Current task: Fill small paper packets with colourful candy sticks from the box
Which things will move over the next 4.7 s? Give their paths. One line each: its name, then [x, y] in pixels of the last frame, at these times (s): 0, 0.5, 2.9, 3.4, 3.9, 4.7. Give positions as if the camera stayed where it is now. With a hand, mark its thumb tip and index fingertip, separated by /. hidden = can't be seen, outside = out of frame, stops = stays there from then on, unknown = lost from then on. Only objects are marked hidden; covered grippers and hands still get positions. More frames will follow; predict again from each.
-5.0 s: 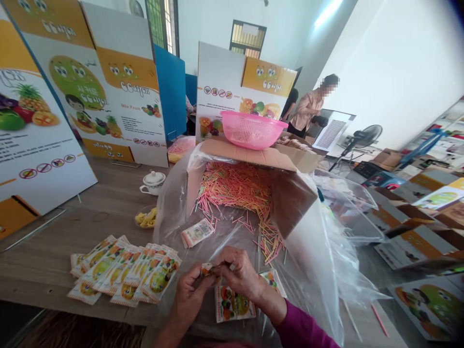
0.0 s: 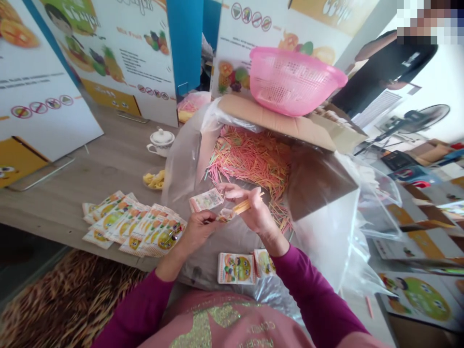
small printed paper packet: [225, 215] [220, 221] [170, 226] [166, 232] stops
small printed paper packet: [206, 200] [206, 200] [206, 200] [206, 197] [210, 197] [223, 202]
bunch of candy sticks: [244, 205] [231, 214] hidden hidden hidden hidden
bunch of candy sticks: hidden hidden hidden hidden [241, 204] [255, 192]
left hand: [227, 222]/[219, 226] [226, 226]/[223, 227] [173, 232]/[182, 226] [202, 211]/[208, 208] [207, 204]/[208, 207] [220, 206]/[217, 209]
right hand: [255, 187]/[222, 205] [220, 216]/[206, 209] unknown

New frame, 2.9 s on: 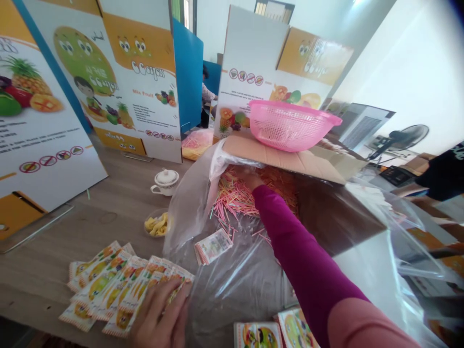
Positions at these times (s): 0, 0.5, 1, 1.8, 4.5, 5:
small printed paper packet: [174, 286] [169, 295] [169, 295] [169, 295] hidden hidden
small printed paper packet: [214, 246] [214, 241] [219, 241] [237, 253] [176, 301] [176, 301]
bunch of candy sticks: hidden hidden [254, 247] [274, 241] hidden hidden
left hand: [180, 300]/[191, 290] [210, 259]/[217, 253] [216, 250]/[217, 251] [233, 256]/[229, 259] [214, 253]/[218, 250] [215, 252]/[217, 250]

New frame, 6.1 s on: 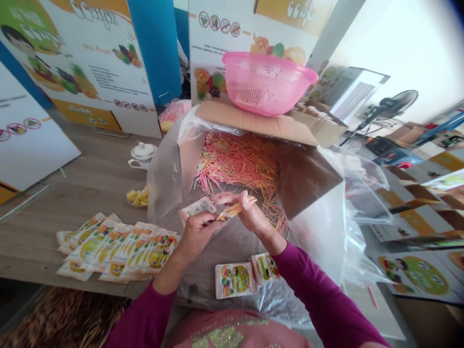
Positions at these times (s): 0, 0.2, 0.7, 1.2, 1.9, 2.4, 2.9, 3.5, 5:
small printed paper packet: [218, 218] [225, 222] [215, 227] [195, 248] [159, 246] [157, 249] stops
small printed paper packet: [197, 210] [197, 210] [197, 210] [197, 210] [197, 210] [197, 210] [201, 208] [201, 207] [208, 224]
bunch of candy sticks: hidden hidden hidden hidden hidden hidden hidden [233, 213] [221, 213]
right hand: [241, 191]/[212, 208] [235, 203]/[212, 220] [220, 212]/[205, 203] [202, 241]/[195, 242] unknown

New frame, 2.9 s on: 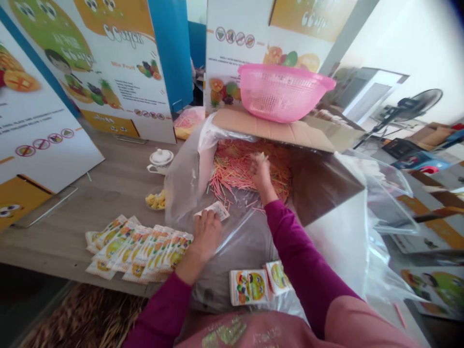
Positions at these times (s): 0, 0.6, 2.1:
small printed paper packet: [215, 213] [215, 212] [224, 229]
left hand: [216, 227]/[219, 222] [214, 217]/[214, 222] [228, 237]/[220, 241]

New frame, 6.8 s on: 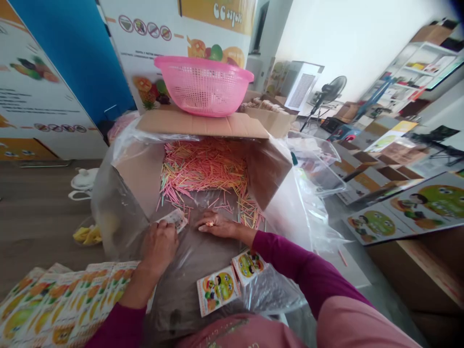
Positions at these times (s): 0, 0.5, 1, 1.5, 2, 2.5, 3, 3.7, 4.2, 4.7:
small printed paper packet: [173, 221] [173, 222] [171, 224] [172, 225] [193, 236] [188, 240] [181, 241] [171, 234] [145, 271] [164, 274]
bunch of candy sticks: [210, 223] [212, 207] [213, 200] [215, 193] [213, 215] [207, 224] [198, 228] hidden hidden hidden
left hand: [173, 230]/[173, 233] [171, 232]/[176, 230] [171, 234]/[178, 231] [173, 232]/[175, 236] [192, 240]/[190, 245] [192, 243]/[193, 242] [185, 243]/[188, 243] [177, 235]/[182, 230] [153, 268]/[156, 263] [170, 278]/[173, 285]
right hand: [197, 229]/[196, 230] [195, 206]/[199, 215] unknown

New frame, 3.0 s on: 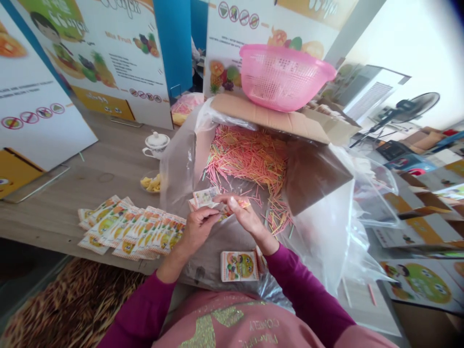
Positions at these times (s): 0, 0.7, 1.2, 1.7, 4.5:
small printed paper packet: [224, 210] [218, 201] [203, 220] [209, 230] [175, 234]
left hand: [222, 214]/[222, 215] [218, 204]/[219, 203] [199, 222]/[202, 220] [207, 236]/[207, 242] [206, 204]/[209, 208]
right hand: [230, 197]/[215, 204] [243, 133]/[224, 138] [217, 217]/[209, 195] [205, 238]/[207, 245] unknown

